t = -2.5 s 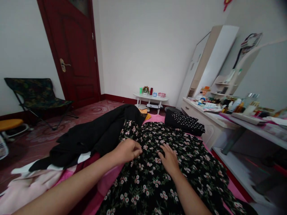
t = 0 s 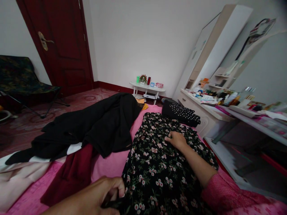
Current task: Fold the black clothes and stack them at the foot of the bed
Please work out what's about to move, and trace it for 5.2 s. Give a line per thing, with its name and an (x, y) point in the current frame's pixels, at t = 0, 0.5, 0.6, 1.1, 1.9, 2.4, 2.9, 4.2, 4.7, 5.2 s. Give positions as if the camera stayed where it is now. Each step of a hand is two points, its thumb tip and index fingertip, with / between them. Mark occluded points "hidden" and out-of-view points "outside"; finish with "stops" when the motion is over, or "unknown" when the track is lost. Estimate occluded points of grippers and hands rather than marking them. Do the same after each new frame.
black floral dress: (161, 164) (170, 160) (172, 159) (172, 154) (172, 151) (178, 161) (178, 162) (176, 158) (170, 159) (171, 162)
right hand: (166, 138)/(169, 138) (179, 114)/(181, 117) (181, 113)/(183, 117) (176, 129)/(176, 129) (168, 121)/(167, 121) (189, 139)/(194, 142) (196, 135)/(195, 140) unknown

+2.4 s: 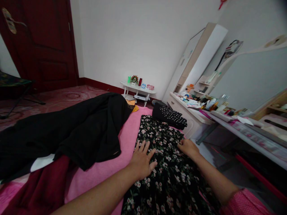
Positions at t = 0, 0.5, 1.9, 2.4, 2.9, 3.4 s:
black floral dress: (167, 164) (167, 165) (165, 163) (159, 164) (160, 167) (158, 161)
right hand: (177, 143)/(182, 145) (184, 138)/(183, 143) unknown

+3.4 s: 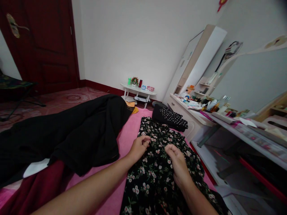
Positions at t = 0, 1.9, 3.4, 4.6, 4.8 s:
black floral dress: (158, 166) (167, 183) (162, 175) (158, 175) (156, 174)
left hand: (148, 142)/(151, 139) (138, 209)/(154, 199) (158, 166)/(154, 157) (146, 182)/(144, 169) (139, 191)/(144, 185)

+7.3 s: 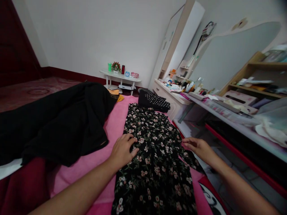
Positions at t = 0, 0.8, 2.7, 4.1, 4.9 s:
black floral dress: (152, 156) (153, 159) (151, 148) (143, 140) (140, 145)
right hand: (184, 144)/(180, 143) (198, 110)/(192, 112) (187, 163)/(182, 161) (151, 112)/(149, 112) (142, 122)/(142, 117)

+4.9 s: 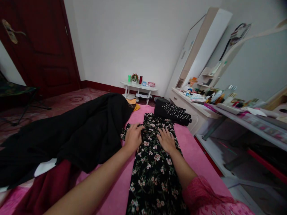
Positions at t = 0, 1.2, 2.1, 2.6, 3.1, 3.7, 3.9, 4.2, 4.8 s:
black floral dress: (155, 162) (158, 170) (160, 179) (164, 182) (164, 180) (164, 163) (160, 159) (158, 154) (159, 157)
left hand: (139, 132)/(144, 128) (158, 155)/(158, 158) (149, 155)/(150, 156) (158, 167)/(166, 156) (169, 183)/(173, 182) (163, 174)/(157, 174) (161, 176)/(158, 176) (163, 177)/(159, 176) (172, 185)/(173, 181)
right hand: (158, 136)/(158, 130) (171, 130)/(168, 127) (189, 153)/(190, 153) (200, 153)/(192, 155) outside (158, 131)/(155, 131) (154, 127)/(154, 128) (154, 130)/(156, 129) (169, 133)/(171, 133)

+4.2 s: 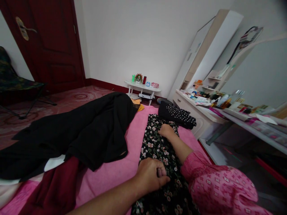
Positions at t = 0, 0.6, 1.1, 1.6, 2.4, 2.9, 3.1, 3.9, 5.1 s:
black floral dress: (162, 156) (165, 161) (168, 167) (169, 175) (175, 181) (181, 182) (178, 178) (169, 152) (161, 141)
left hand: (168, 180)/(164, 179) (179, 189)/(179, 185) (174, 182)/(179, 182) (161, 166)/(165, 167) outside/(188, 203) (183, 198)/(184, 194) (171, 181)/(172, 178) (177, 171)/(173, 154) (176, 172)/(171, 151)
right hand: (159, 132)/(160, 131) (174, 136)/(176, 136) (180, 160)/(175, 152) outside (188, 156)/(192, 162) (187, 199)/(182, 194) (188, 209)/(187, 207) (170, 128)/(171, 128) (166, 133)/(168, 127)

